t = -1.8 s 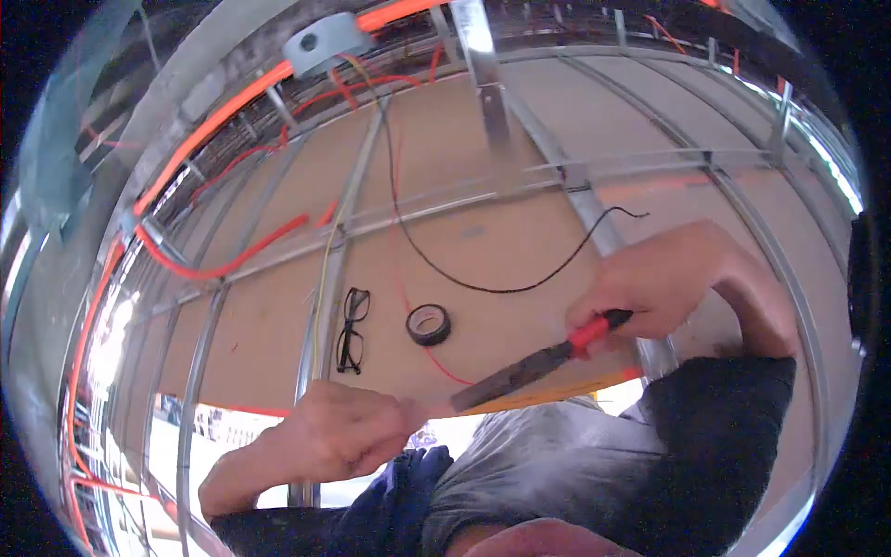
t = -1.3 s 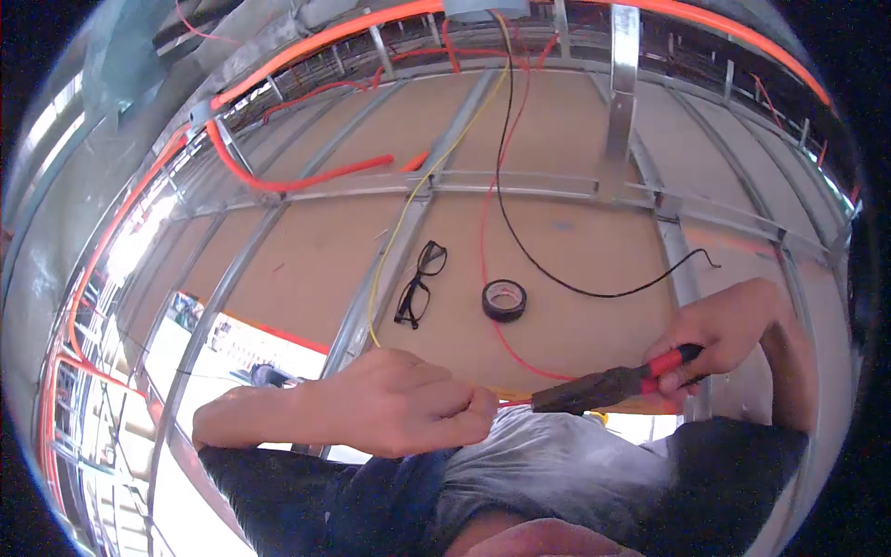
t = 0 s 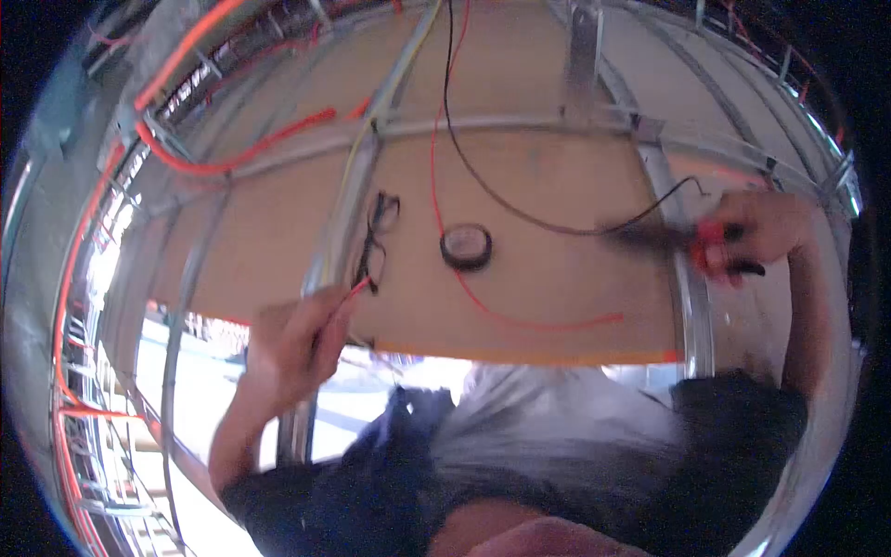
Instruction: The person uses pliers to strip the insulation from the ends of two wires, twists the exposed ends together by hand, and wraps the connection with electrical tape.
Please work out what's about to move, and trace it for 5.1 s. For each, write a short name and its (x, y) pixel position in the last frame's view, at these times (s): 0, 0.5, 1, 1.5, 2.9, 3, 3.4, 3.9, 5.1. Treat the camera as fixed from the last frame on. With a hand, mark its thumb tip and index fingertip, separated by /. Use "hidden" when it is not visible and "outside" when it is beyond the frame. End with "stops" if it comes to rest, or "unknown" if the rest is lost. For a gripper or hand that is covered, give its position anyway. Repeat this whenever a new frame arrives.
red-handled pliers: (685, 240) (582, 213) (549, 225) (549, 221) (569, 274) (584, 300) (601, 296) (604, 305) (431, 175)
red wire: (341, 301) (403, 244) (417, 248) (417, 252) (432, 303) (437, 321) (453, 326) (458, 332) (327, 285)
left hand: (341, 317)/(347, 302) (404, 256)/(404, 245) (413, 259)/(409, 255) (414, 265)/(410, 256) (407, 332)/(410, 321) (411, 337)/(411, 331) (421, 341)/(435, 327) (425, 339)/(433, 333) (328, 171)/(347, 178)
right hand: (718, 305)/(717, 304) (624, 229)/(608, 205) (624, 227)/(576, 198) (626, 221)/(577, 197) (598, 274)/(604, 255) (625, 319)/(637, 319) (636, 317)/(649, 327) (643, 324)/(655, 337) (462, 215)/(469, 204)

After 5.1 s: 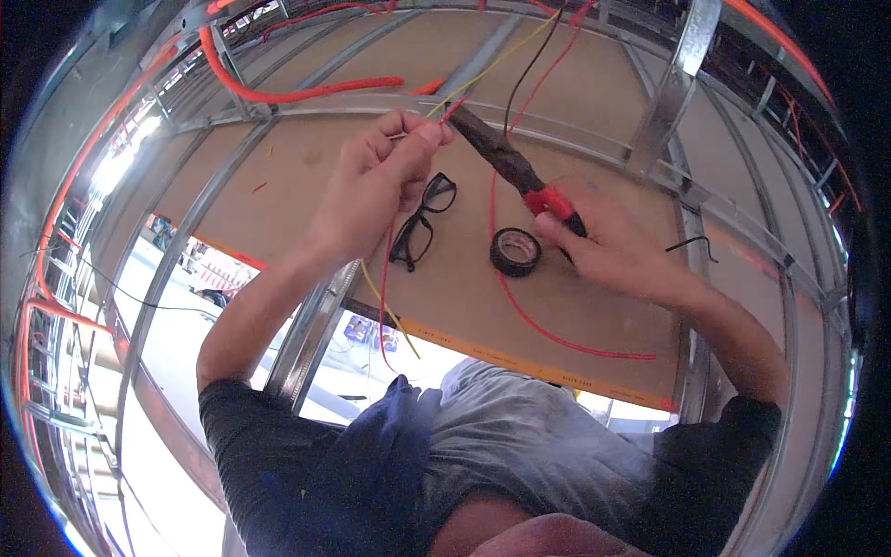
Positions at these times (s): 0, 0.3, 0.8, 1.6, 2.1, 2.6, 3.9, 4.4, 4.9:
red-handled pliers: (521, 173) (508, 162) (492, 144) (477, 122) (458, 102) (491, 97) (624, 252) (713, 263) (766, 213)
red wire: (388, 244) (387, 239) (382, 243) (370, 212) (355, 208) (340, 207) (462, 252) (320, 260) (347, 241)
left hand: (435, 130)/(443, 145) (434, 129)/(447, 142) (432, 117)/(442, 134) (460, 114)/(428, 130) (442, 83)/(400, 100) (437, 96)/(420, 101) (439, 264)/(452, 243) (359, 199)/(370, 185) (366, 179)/(389, 179)
right hand: (540, 220)/(544, 211) (527, 215)/(527, 202) (512, 186)/(512, 164) (491, 156)/(499, 144) (462, 153)/(456, 144) (524, 136)/(514, 105) (654, 293)/(664, 286) (729, 304)/(732, 293) (775, 242)/(773, 235)

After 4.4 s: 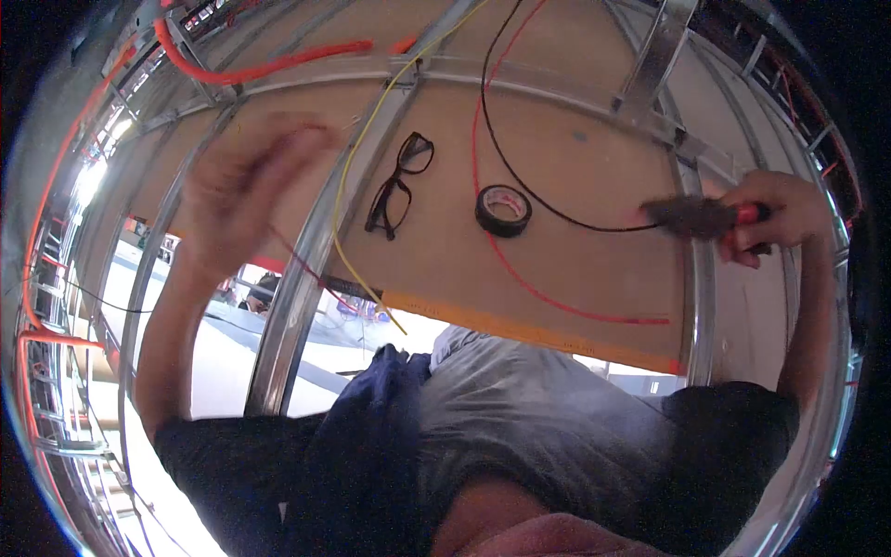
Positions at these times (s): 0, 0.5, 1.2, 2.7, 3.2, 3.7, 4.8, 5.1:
red-handled pliers: (717, 217) (766, 168) (674, 187) (664, 28) (553, 43) (477, 10) (470, 8) (510, 29)
red wire: (278, 237) (307, 211) (420, 249) (476, 190) (393, 182) (366, 178) (364, 165) (393, 175)
red wire: (476, 174) (476, 174) (476, 174) (522, 35) (462, 96) (448, 101) (440, 113) (460, 92)
left hand: (316, 163)/(327, 146) (323, 141)/(350, 138) (492, 170)/(504, 180) (558, 18)/(548, 43) outside outside outside/(418, 1) outside/(429, 2)
right hand: (737, 261)/(737, 250) (777, 198)/(774, 191) (681, 295)/(678, 272) (656, 62)/(642, 62) (564, 90)/(557, 77) (500, 45)/(494, 17) (497, 40)/outside (513, 65)/(513, 70)

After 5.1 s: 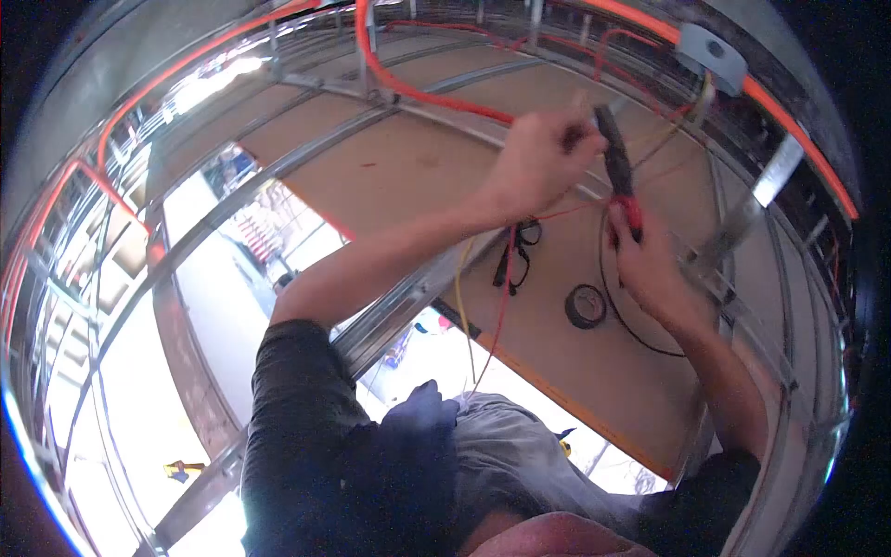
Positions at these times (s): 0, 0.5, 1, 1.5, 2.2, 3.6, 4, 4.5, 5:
red-handled pliers: (621, 181) (635, 208) (599, 235) (615, 156) (611, 233) (605, 189) (649, 208) (673, 223) (674, 227)
red wire: (510, 251) (436, 311) (455, 268) (478, 232) (456, 276) (490, 243) (472, 240) (487, 253) (490, 253)
red wire: (568, 210) (603, 192) (613, 183) (565, 239) (565, 263) (571, 239) (575, 228) (599, 235) (599, 235)
left hand: (593, 139)/(582, 143) (598, 179)/(589, 172) (575, 185)/(575, 175) (590, 153)/(587, 166) (587, 195)/(582, 185) (602, 179)/(570, 173) (578, 169)/(569, 178) (590, 196)/(588, 209) (593, 203)/(587, 216)
right hand: (613, 209)/(611, 210) (623, 245)/(622, 241) (601, 234)/(595, 254) (603, 171)/(610, 130) (600, 264)/(594, 283) (595, 220)/(584, 218) (672, 248)/(664, 211) (702, 254)/(691, 219) (702, 256)/(694, 227)

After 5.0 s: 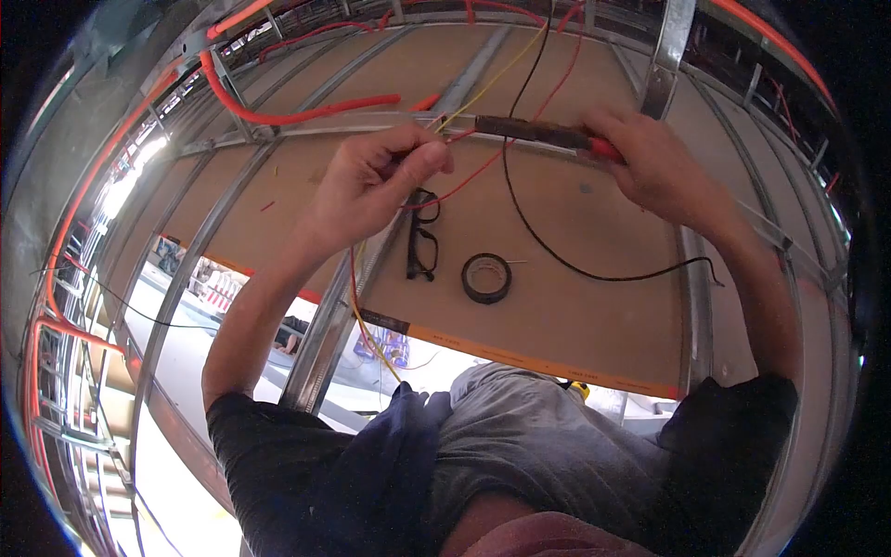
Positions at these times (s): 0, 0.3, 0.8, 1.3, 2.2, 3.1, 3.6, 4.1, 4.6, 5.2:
red-handled pliers: (560, 135) (618, 284) (665, 302) (677, 299) (680, 216) (655, 223) (649, 222) (629, 221) (622, 224) (630, 229)
red wire: (351, 258) (437, 281) (468, 296) (475, 299) (468, 179) (490, 179) (500, 192) (507, 203) (508, 201) (492, 200)
red wire: (461, 185) (416, 200) (436, 201) (434, 200) (487, 154) (497, 151) (493, 156) (491, 160) (492, 160) (479, 166)
left hand: (436, 157)/(442, 172) (442, 306)/(438, 291) (465, 331)/(487, 310) (472, 328)/(490, 302) (475, 212)/(483, 206) (492, 208)/(495, 207) (503, 223)/(506, 222) (510, 235)/(516, 226) (513, 237)/(512, 229) (501, 239)/(497, 232)
right hand: (606, 152)/(583, 125) (651, 315)/(652, 302) (695, 330)/(697, 340) (708, 327)/(711, 332) (704, 242)/(697, 227) (689, 238)/(678, 226) (679, 246)/(670, 229) (657, 249)/(646, 240) (659, 250)/(648, 238) (656, 248)/(646, 231)

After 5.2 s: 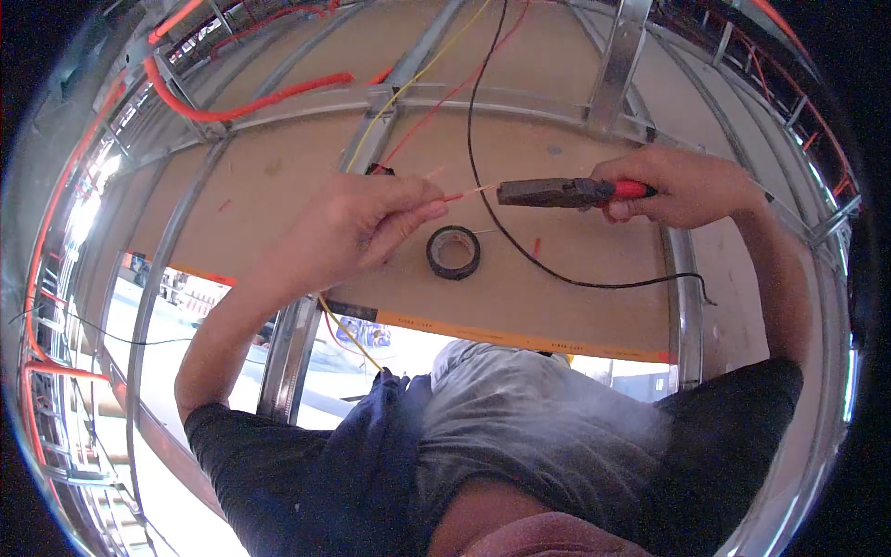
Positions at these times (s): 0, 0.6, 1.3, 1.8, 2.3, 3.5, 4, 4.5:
red-handled pliers: (585, 192) (576, 190) (571, 150) (599, 177) (590, 192) (571, 110) (436, 110) (492, 77)
red wire: (422, 177) (426, 183) (417, 167) (429, 185) (432, 190) (415, 168) (443, 197) (397, 168)
red wire: (404, 142) (400, 133) (407, 134) (404, 133) (396, 137) (394, 135) (402, 143) (426, 194)
left hand: (434, 218)/(431, 210) (434, 220)/(435, 210) (425, 205)/(420, 227) (439, 226)/(438, 217) (434, 230)/(437, 221) (426, 205)/(423, 215) (451, 236)/(447, 231) (404, 189)/(425, 149)
right hand: (615, 212)/(604, 194) (610, 218)/(599, 211) (605, 141)/(584, 114) (629, 193)/(606, 174) (628, 215)/(610, 205) (597, 129)/(587, 111) (461, 203)/(464, 178) (484, 180)/(495, 147)

